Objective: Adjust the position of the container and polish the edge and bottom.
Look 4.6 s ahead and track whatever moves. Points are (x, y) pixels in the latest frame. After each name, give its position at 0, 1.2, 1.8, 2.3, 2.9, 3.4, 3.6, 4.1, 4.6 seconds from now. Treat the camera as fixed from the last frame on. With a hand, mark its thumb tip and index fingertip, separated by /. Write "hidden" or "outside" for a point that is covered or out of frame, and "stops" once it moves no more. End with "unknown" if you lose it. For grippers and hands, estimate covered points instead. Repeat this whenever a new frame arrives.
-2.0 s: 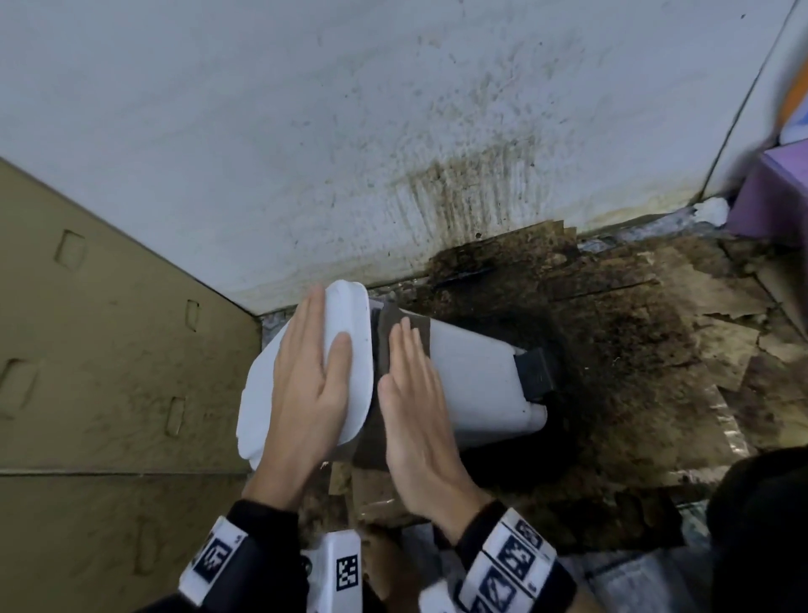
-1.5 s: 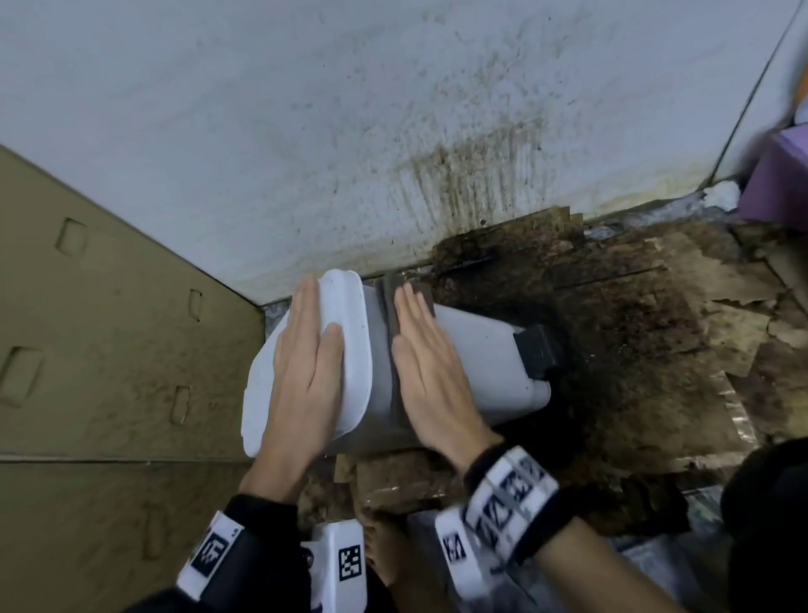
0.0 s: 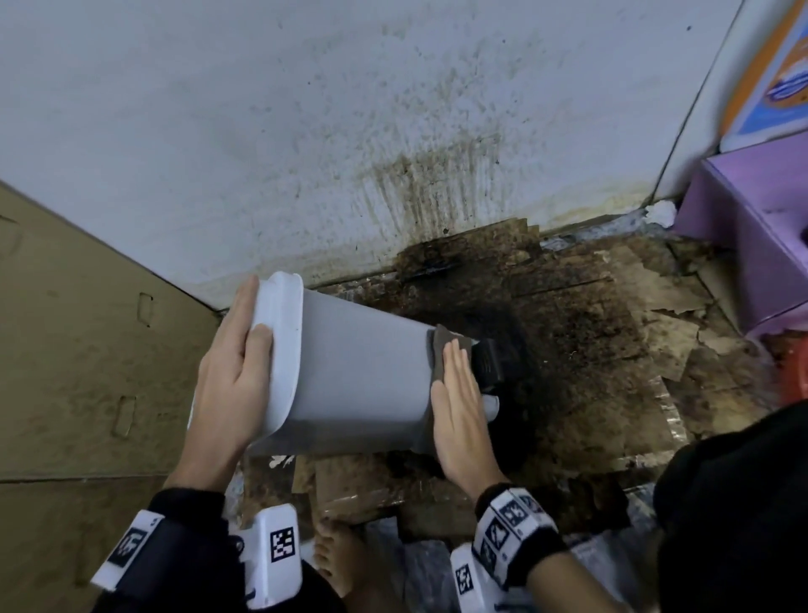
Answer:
dark folded sandpaper sheet: (442, 373) (327, 368) (337, 359) (443, 364) (446, 363) (349, 348) (449, 362) (354, 345) (412, 348)
left hand: (258, 325)/(252, 276) (275, 336)/(266, 286) (284, 332)/(275, 282) (275, 334)/(267, 282) (273, 338)/(265, 285) (292, 336)/(281, 282) (289, 332)/(278, 278) (288, 334)/(278, 280) (298, 342)/(280, 282)
right hand: (438, 384)/(449, 347) (330, 353)/(328, 302) (342, 338)/(343, 292) (448, 364)/(454, 331) (452, 367)/(458, 333) (362, 350)/(361, 301) (452, 363)/(458, 330) (374, 355)/(371, 308) (419, 346)/(419, 315)

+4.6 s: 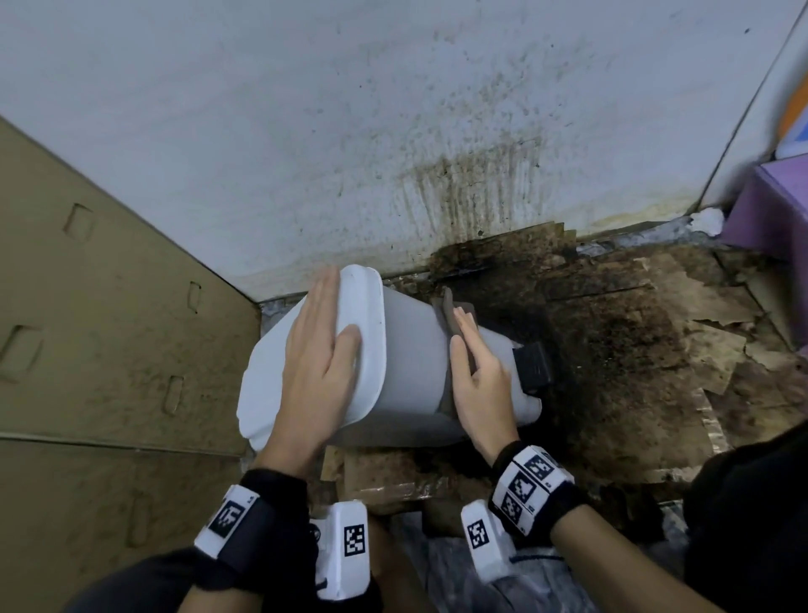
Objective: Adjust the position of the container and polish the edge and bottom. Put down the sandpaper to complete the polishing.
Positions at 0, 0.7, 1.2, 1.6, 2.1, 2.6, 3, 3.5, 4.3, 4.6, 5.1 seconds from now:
white lidded pedal bin: (385, 363) (382, 363) (388, 358) (450, 351) (491, 355) (473, 360) (471, 355) (483, 338) (475, 338) stops
dark folded sandpaper sheet: (449, 341) (391, 309) (469, 308) (570, 319) (632, 415) (626, 363) (622, 385) (586, 433) (473, 368) (513, 397) (538, 402)
left hand: (346, 326)/(331, 270) (353, 314)/(345, 268) (451, 309)/(427, 262) (344, 348)/(300, 355) (398, 302)/(381, 333) (413, 350)/(397, 362) (451, 366)/(449, 363) (461, 310)/(450, 300) (452, 351)/(449, 334) (470, 350)/(463, 330) (484, 339)/(476, 343)
right hand: (457, 339)/(458, 310) (395, 291)/(401, 257) (477, 284)/(470, 252) (578, 298)/(559, 282) (664, 382)/(638, 367) (618, 313)/(596, 299) (623, 329)/(599, 310) (612, 387)/(600, 357) (485, 414)/(457, 387) (580, 401)/(575, 370) (586, 415)/(581, 394)

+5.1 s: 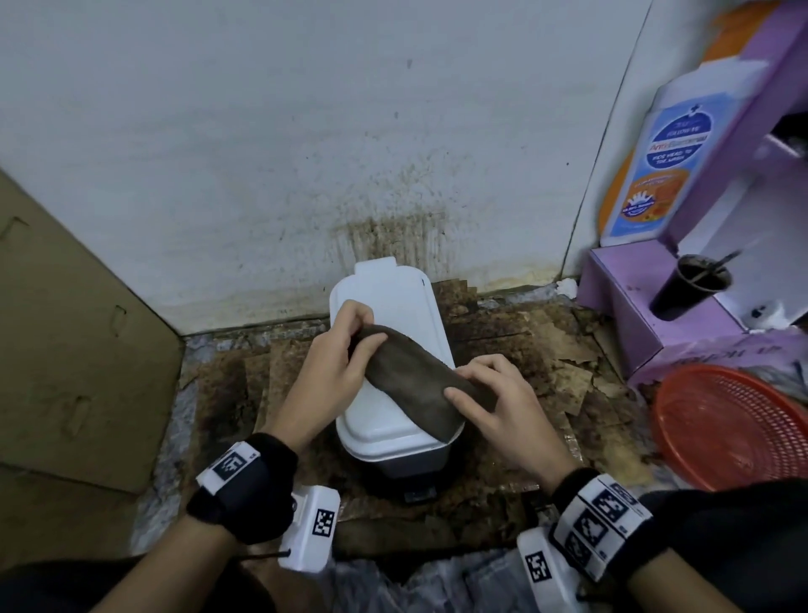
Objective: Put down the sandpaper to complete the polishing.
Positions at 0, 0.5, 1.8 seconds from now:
dark folded sandpaper sheet: (417, 382) (571, 317) (695, 467)
left hand: (379, 333)/(373, 334) (524, 261)/(507, 267) (663, 422)/(663, 416)
right hand: (451, 393)/(448, 380) (636, 318)/(630, 322) (745, 501)/(743, 496)

